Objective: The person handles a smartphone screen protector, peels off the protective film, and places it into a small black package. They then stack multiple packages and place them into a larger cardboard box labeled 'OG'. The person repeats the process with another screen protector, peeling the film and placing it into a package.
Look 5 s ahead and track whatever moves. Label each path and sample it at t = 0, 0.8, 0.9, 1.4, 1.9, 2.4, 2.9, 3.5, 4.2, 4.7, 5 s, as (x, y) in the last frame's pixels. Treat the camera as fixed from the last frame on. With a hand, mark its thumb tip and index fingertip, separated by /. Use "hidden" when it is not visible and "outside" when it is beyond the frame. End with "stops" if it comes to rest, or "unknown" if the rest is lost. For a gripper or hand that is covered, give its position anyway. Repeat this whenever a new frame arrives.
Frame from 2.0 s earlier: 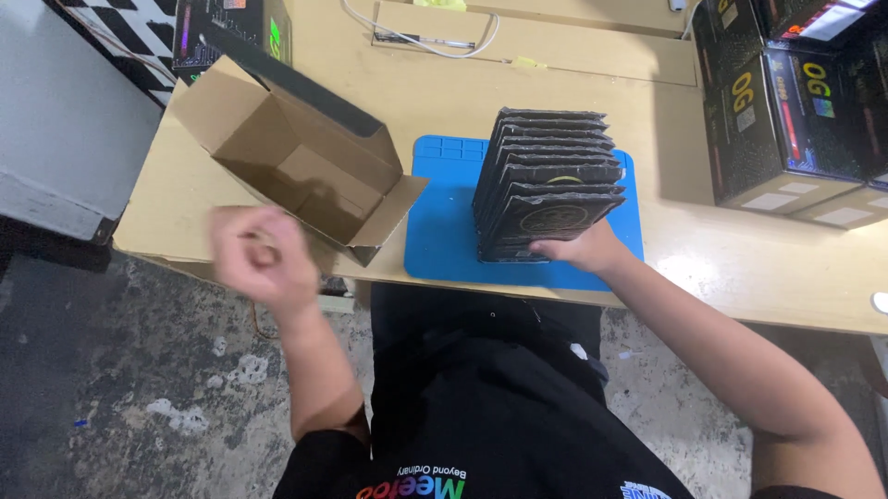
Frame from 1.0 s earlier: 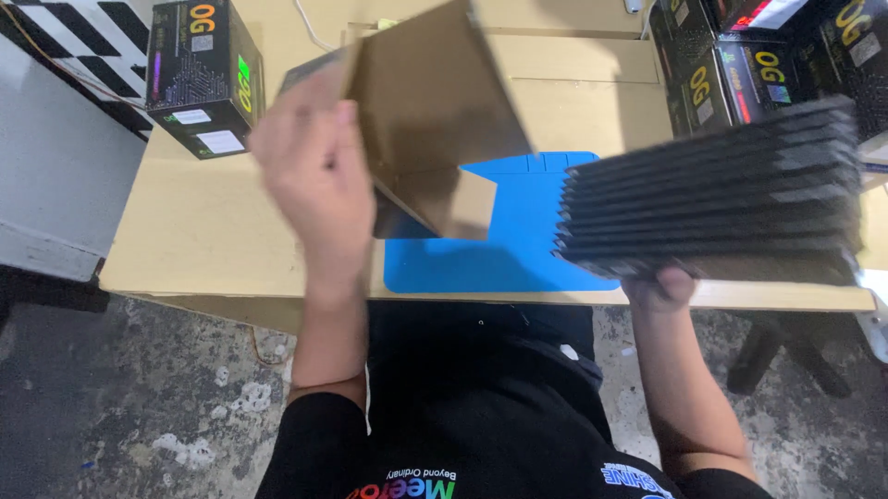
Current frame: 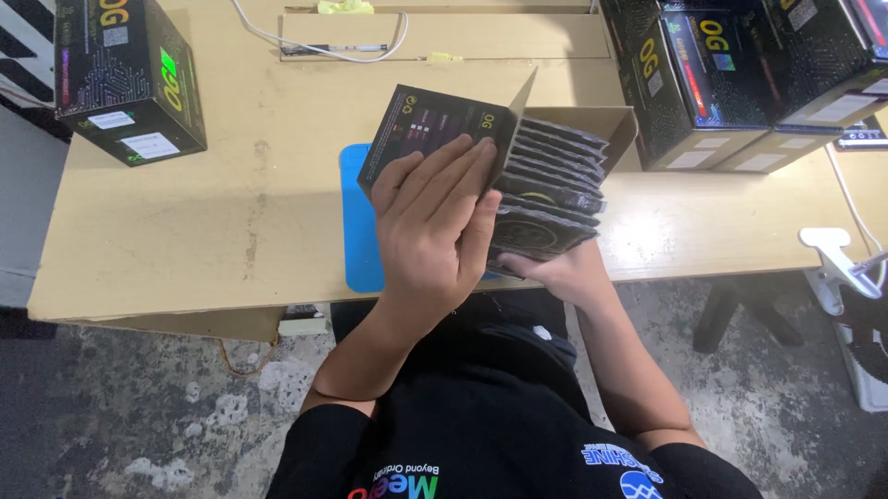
black OG cardboard box: (465, 159) (369, 153) (360, 164) (306, 184) (310, 195) (307, 197) (309, 208) (307, 208) (310, 205) (311, 214) (319, 232)
stack of black packages: (544, 191) (374, 167) (341, 177) (301, 206) (321, 201) (326, 203) hidden hidden hidden hidden hidden
left hand: (490, 190)/(497, 156) (361, 190)/(318, 147) (317, 205)/(270, 176) (250, 228)/(212, 227) (267, 249)/(256, 225) (282, 256)/(256, 229) (251, 270)/(236, 207) (251, 249)/(210, 218) (241, 250)/(246, 243) (219, 259)/(201, 199) (211, 272)/(216, 199)
right hand: (496, 255)/(513, 199) (365, 236)/(392, 130) (356, 249)/(361, 133) (321, 256)/(284, 177) (350, 249)/(294, 213) (395, 178)/(393, 143) (380, 205)/(368, 187) (368, 222)/(351, 207) (373, 232)/(348, 210) (375, 275)/(377, 139) (373, 315)/(371, 206)

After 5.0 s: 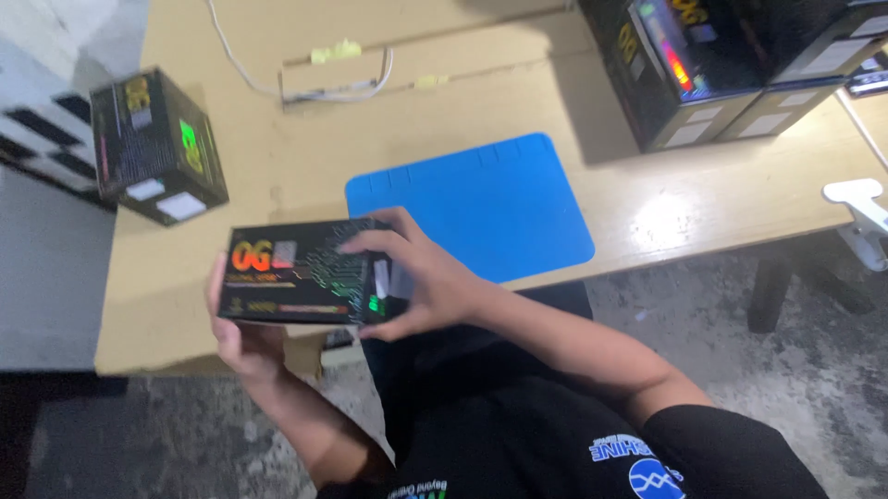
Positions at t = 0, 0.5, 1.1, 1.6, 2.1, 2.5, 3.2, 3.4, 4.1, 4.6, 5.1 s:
black OG cardboard box: (308, 273) (694, 63) (736, 23) (725, 36) stops
black OG cardboard box: (157, 146) (157, 146) (157, 146) (157, 146) (157, 146) (157, 146) (169, 183) (183, 251) (182, 270) (182, 281) (215, 276)
left hand: (219, 324)/(219, 256) (268, 298)/(279, 259) (299, 283)/(284, 257) (306, 281)/(288, 267) (294, 298)/(288, 277) (222, 259)/(130, 247) (229, 226)/(121, 206) (253, 287)/(136, 286) (297, 287)/(193, 290) (131, 341)/outside (229, 317)/(123, 297)
right hand: (363, 345)/(345, 243) (667, 140)/(791, 93) (655, 65)/(808, 12) (602, 146)/(654, 95) (601, 177)/(610, 145) (540, 248)/(534, 245) (531, 257)/(524, 254) (521, 251)/(515, 250) (518, 251)/(514, 249) (521, 251)/(513, 248) (527, 254)/(519, 249)

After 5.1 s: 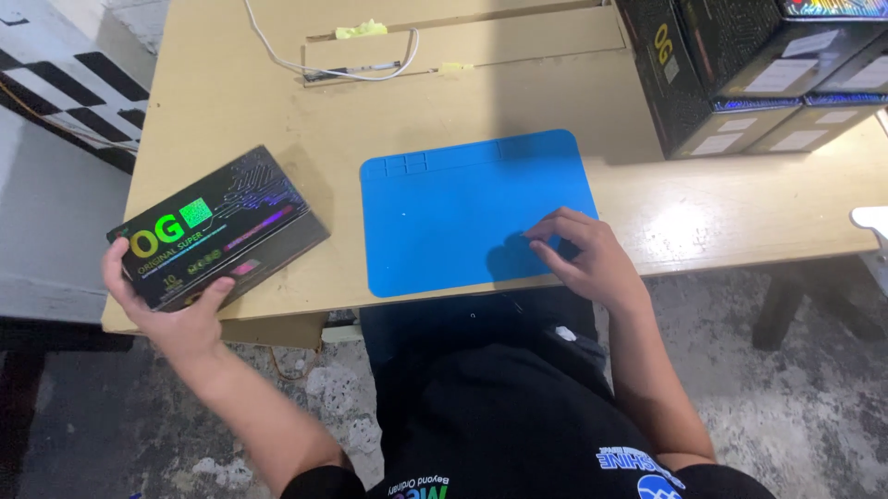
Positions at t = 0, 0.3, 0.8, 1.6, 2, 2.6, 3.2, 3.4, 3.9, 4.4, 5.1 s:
black OG cardboard box: (218, 233) (345, 218) (449, 223) (449, 219) (442, 215) (441, 213) (439, 214) (440, 212) (452, 217) (459, 217) (463, 218)
left hand: (228, 276)/(124, 243) (354, 282)/(243, 204) (434, 280)/(364, 191) (428, 276)/(364, 187) (422, 269)/(358, 184) (419, 264)/(358, 182) (419, 267)/(357, 186) (418, 258)/(357, 182) (431, 269)/(365, 186) (429, 270)/(374, 186) (469, 287)/(467, 248)
right hand: (533, 245)/(525, 239) (501, 266)/(499, 220) (509, 263)/(503, 212) (519, 254)/(505, 202) (520, 250)/(504, 201) (502, 250)/(507, 193) (518, 255)/(505, 197) (526, 245)/(503, 196) (525, 229)/(507, 183) (537, 220)/(514, 176) (467, 244)/(452, 189)

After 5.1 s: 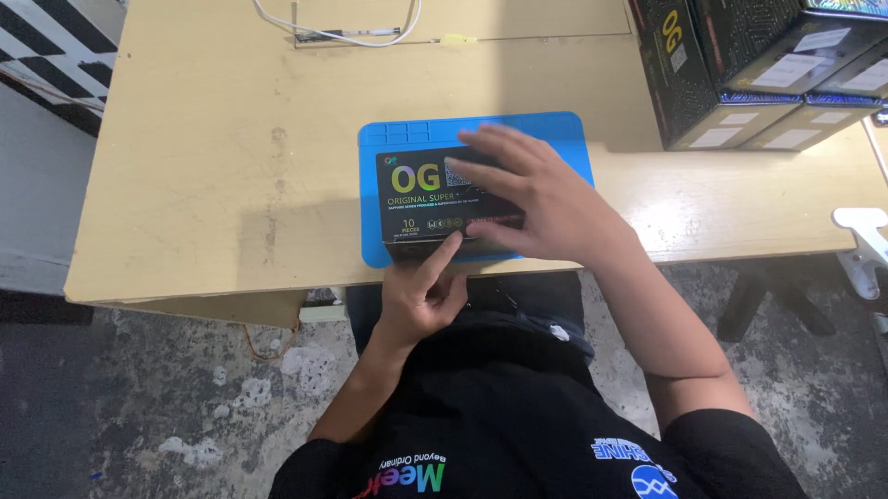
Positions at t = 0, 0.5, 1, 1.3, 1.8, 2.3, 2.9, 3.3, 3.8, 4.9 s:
left hand: (463, 273)/(465, 232) (473, 286)/(466, 242) (468, 285)/(464, 243) (469, 281)/(463, 237) (468, 278)/(462, 247) (461, 235)/(457, 203) (447, 183)/(449, 147) (355, 163)/(393, 131) (348, 259)/(350, 184) (360, 263)/(293, 214)
right hand: (465, 229)/(452, 170) (479, 238)/(455, 173) (469, 236)/(450, 162) (468, 237)/(453, 165) (464, 220)/(450, 157) (485, 171)/(482, 123) (467, 242)/(464, 231) (580, 217)/(569, 211) (530, 284)/(563, 209) (571, 245)/(587, 212)

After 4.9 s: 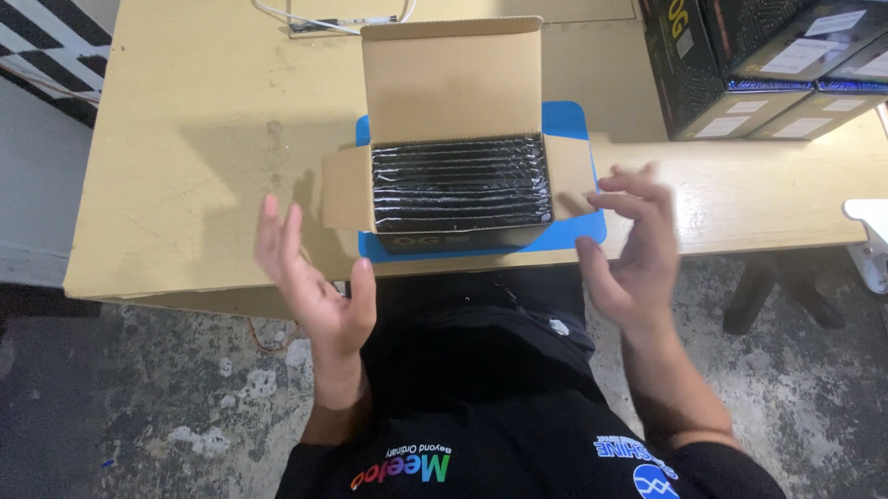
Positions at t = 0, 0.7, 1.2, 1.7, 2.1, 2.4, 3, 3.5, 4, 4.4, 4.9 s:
stack of black packages: (459, 184) (459, 184) (459, 184) (459, 184) (459, 184) (459, 184) (459, 184) (448, 189) (443, 187) stops
left hand: (359, 254)/(290, 204) (477, 283)/(468, 226) (469, 275)/(457, 222) (479, 276)/(467, 228) (418, 209)/(410, 174) (446, 150)/(362, 67) (468, 274)/(458, 223) (470, 285)/(467, 235) (465, 290)/(459, 234) (457, 279)/(457, 235) (457, 260)/(457, 220)
right hand: (575, 235)/(593, 201) (449, 193)/(455, 152) (441, 194)/(452, 163) (434, 193)/(454, 145) (430, 195)/(454, 150) (422, 203)/(451, 162) (438, 189)/(454, 152) (456, 226)/(464, 142) (459, 240)/(458, 150) (440, 229)/(449, 137) (458, 220)/(458, 158)

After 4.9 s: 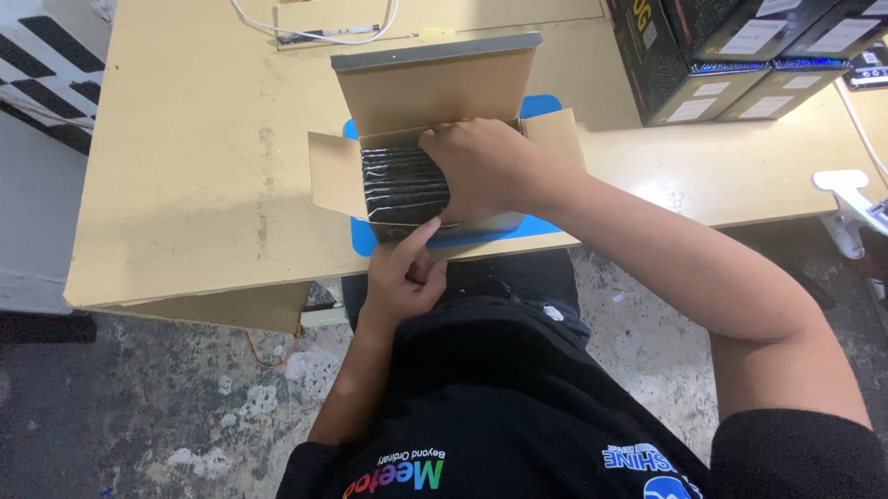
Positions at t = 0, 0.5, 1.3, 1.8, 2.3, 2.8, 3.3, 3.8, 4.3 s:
black OG cardboard box: (444, 173) (378, 140) (152, 104) (255, 148) (203, 165) (189, 170) (185, 169) (189, 165) (199, 168)
stack of black packages: (423, 183) (434, 153) (451, 105) (362, 133) (298, 148) (297, 157) (300, 165) stops
single black screen protector package: hidden hidden (463, 104) (363, 130) (295, 137) (294, 150) (297, 150) (295, 150) (467, 118)
left hand: (445, 262)/(443, 223) (405, 251)/(302, 145) (85, 153)/(44, 121) (215, 166)/(185, 134) (109, 198)/(162, 181) (100, 210)/(169, 197) (96, 220)/(162, 190) (107, 210)/(160, 186) (274, 344)/(256, 330)
right hand: (444, 223)/(441, 165) (379, 183)/(376, 110) (467, 97)/(439, 99) (357, 114)/(340, 129) (285, 117)/(298, 153) (284, 127)/(315, 178) (304, 157)/(353, 122) (299, 171)/(355, 122) (487, 158)/(483, 123)

